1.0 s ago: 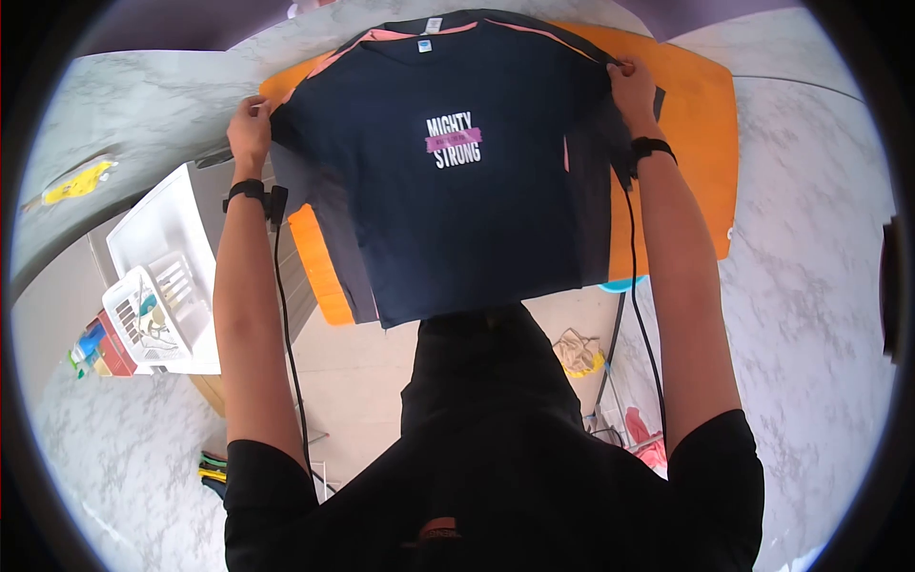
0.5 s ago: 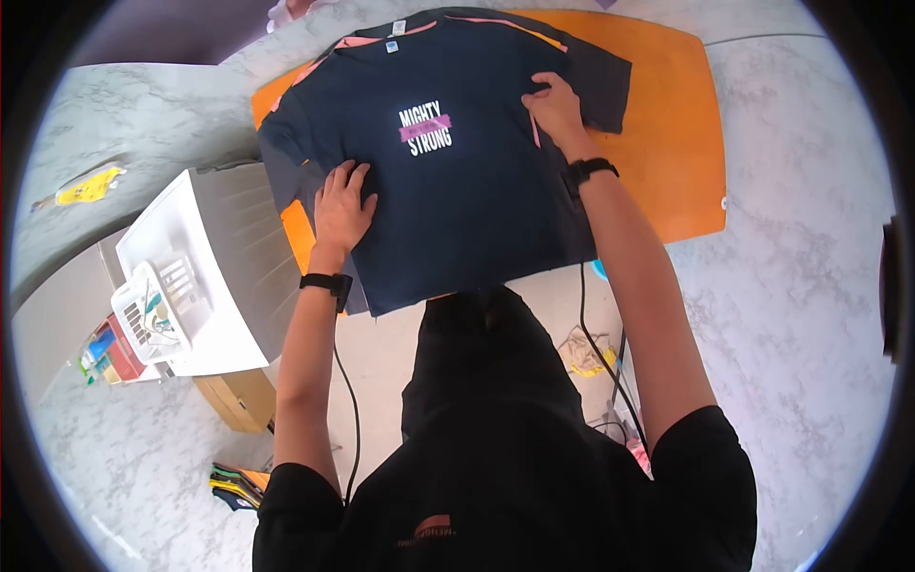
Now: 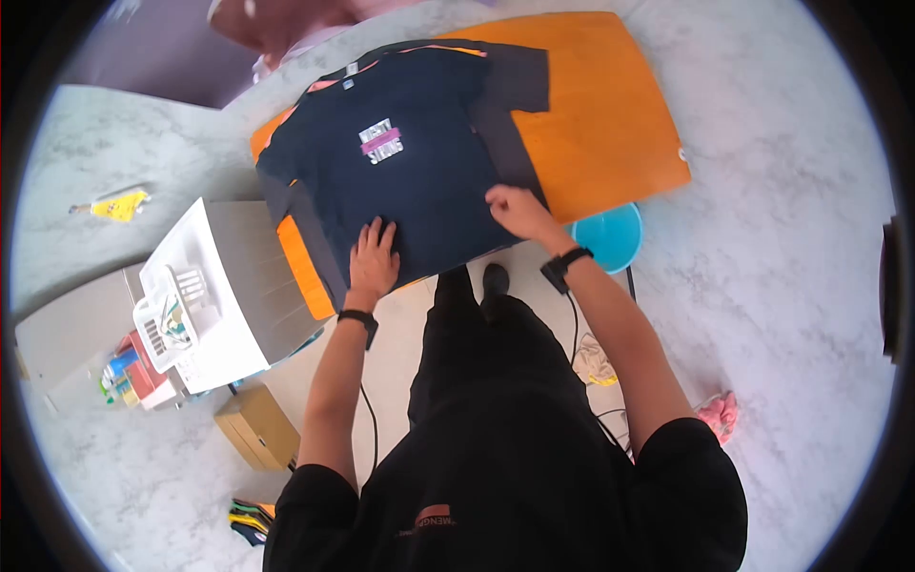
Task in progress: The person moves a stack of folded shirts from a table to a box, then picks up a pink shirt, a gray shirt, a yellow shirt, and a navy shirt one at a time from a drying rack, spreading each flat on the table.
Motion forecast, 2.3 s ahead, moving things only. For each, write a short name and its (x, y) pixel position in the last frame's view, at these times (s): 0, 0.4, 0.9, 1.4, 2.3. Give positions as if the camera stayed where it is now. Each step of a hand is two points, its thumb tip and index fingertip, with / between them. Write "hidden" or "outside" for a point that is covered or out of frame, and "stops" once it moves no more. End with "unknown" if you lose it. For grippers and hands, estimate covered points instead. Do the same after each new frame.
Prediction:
pink shirt: (719, 416) (719, 416) (719, 416) (684, 493) (690, 475)
left hand: (394, 256)/(392, 223) (415, 310)/(414, 283) (475, 303)/(478, 296) (499, 363)/(502, 357) (624, 425)/(626, 422)
right hand: (494, 208)/(491, 198) (578, 357)/(572, 348) (591, 431)/(590, 424) (638, 474)/(639, 469) (707, 479)/(714, 474)

